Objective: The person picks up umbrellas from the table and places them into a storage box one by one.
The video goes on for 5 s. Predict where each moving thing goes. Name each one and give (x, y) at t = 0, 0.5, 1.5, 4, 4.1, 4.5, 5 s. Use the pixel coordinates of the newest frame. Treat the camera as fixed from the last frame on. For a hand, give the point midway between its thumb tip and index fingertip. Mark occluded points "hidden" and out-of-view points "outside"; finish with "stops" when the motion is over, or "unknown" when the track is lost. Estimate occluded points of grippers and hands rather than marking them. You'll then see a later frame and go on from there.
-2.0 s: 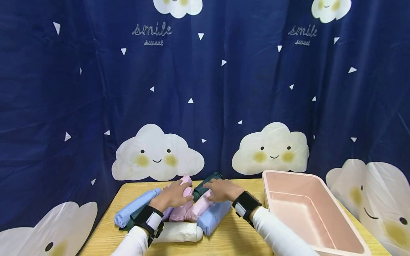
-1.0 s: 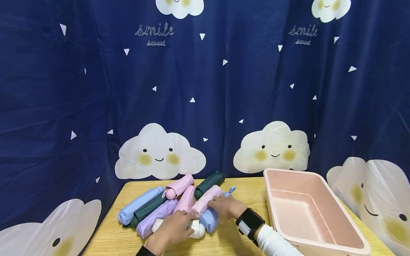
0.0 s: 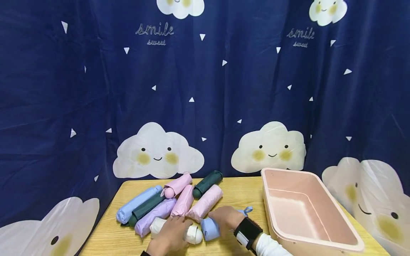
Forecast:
light blue folded umbrella: (222, 223) (221, 208) (276, 174) hidden (277, 189) stops
white folded umbrella: (176, 230) (176, 232) (206, 231) (212, 213) (212, 212) (214, 209) (222, 209)
left hand: (191, 234) (186, 237) (217, 234) (204, 193) (203, 194) (207, 194) (212, 194)
right hand: (221, 229) (217, 213) (268, 175) unknown

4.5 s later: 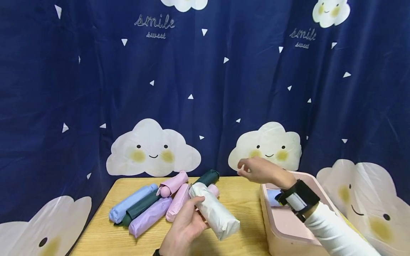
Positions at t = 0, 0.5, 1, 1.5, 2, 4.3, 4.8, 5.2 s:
white folded umbrella: (214, 210) (222, 210) (232, 202) (249, 192) (268, 190) hidden (286, 209) (286, 209)
lavender folded umbrella: (151, 216) (151, 216) (151, 216) (151, 216) (151, 216) (157, 214) stops
left hand: (206, 195) (212, 194) (212, 193) (201, 195) (176, 203) (161, 214) (161, 208) (162, 205)
right hand: (240, 173) (207, 198) (217, 191) (235, 183) (254, 181) unknown

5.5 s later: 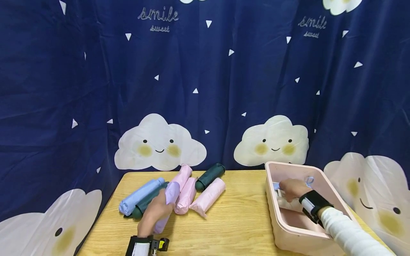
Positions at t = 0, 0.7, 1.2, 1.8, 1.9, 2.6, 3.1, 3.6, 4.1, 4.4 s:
lavender folded umbrella: (167, 205) (174, 200) (186, 196) (203, 200) (205, 200) (223, 205) (234, 204) (256, 186) (276, 179) (286, 188)
left hand: (171, 197) (178, 186) (187, 179) (200, 181) (202, 181) (207, 182) (216, 184) (215, 195) (211, 199) (210, 203)
right hand: (290, 196) (262, 169) (226, 183) (213, 183) (212, 184) (215, 189) (222, 190) (244, 173) (264, 168) (275, 180)

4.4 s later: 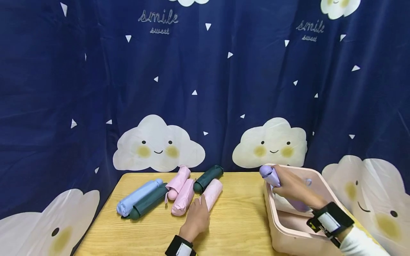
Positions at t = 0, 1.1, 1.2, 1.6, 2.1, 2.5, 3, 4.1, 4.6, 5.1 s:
lavender folded umbrella: (284, 189) (294, 212) (294, 212) (295, 216) stops
pale pink folded umbrella: (209, 196) (211, 203) (211, 203) (208, 206) (205, 212) (208, 211) (211, 197) (230, 189) (243, 192) (266, 180)
left hand: (208, 204) (208, 213) (208, 213) (208, 208) (203, 206) (206, 204) (208, 194) (230, 193) (230, 196) (192, 190)
right hand: (273, 181) (285, 207) (286, 209) (287, 212) (287, 209) (280, 201) (266, 170) (228, 181) (236, 180) (258, 173)

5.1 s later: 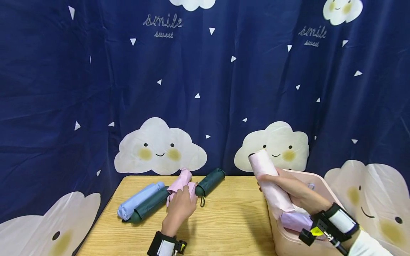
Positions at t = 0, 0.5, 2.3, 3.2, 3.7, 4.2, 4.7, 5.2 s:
pale pink folded umbrella: (271, 183) (293, 193) (301, 228) (294, 230) stops
pink folded umbrella: (187, 196) (186, 197) (184, 208) (199, 199) (223, 192) (237, 202) (249, 213) (271, 201)
left hand: (194, 194) (191, 199) (184, 214) (201, 199) (226, 190) (240, 200) (240, 206) (191, 186)
right hand: (261, 177) (281, 188) (295, 223) (269, 188) (241, 188) (235, 196) (238, 203) (259, 192)

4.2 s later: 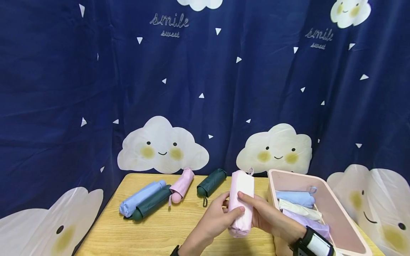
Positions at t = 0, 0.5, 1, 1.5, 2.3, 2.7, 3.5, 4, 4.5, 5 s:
pink folded umbrella: (241, 203) (253, 215) (274, 203) (297, 200) (312, 220) (314, 228) (315, 240) hidden hidden hidden
dark green folded umbrella: (152, 203) (152, 203) (152, 203) (152, 203) (154, 200) (157, 201) (158, 200) (161, 202) (170, 197) (195, 189)
left hand: (243, 201) (242, 208) (194, 185) (167, 194) (160, 202) (159, 203) (159, 204) (159, 203) (168, 191) (193, 182)
right hand: (237, 197) (241, 204) (262, 193) (281, 191) (302, 223) (309, 229) (304, 232) (289, 212) (268, 197) (235, 197)

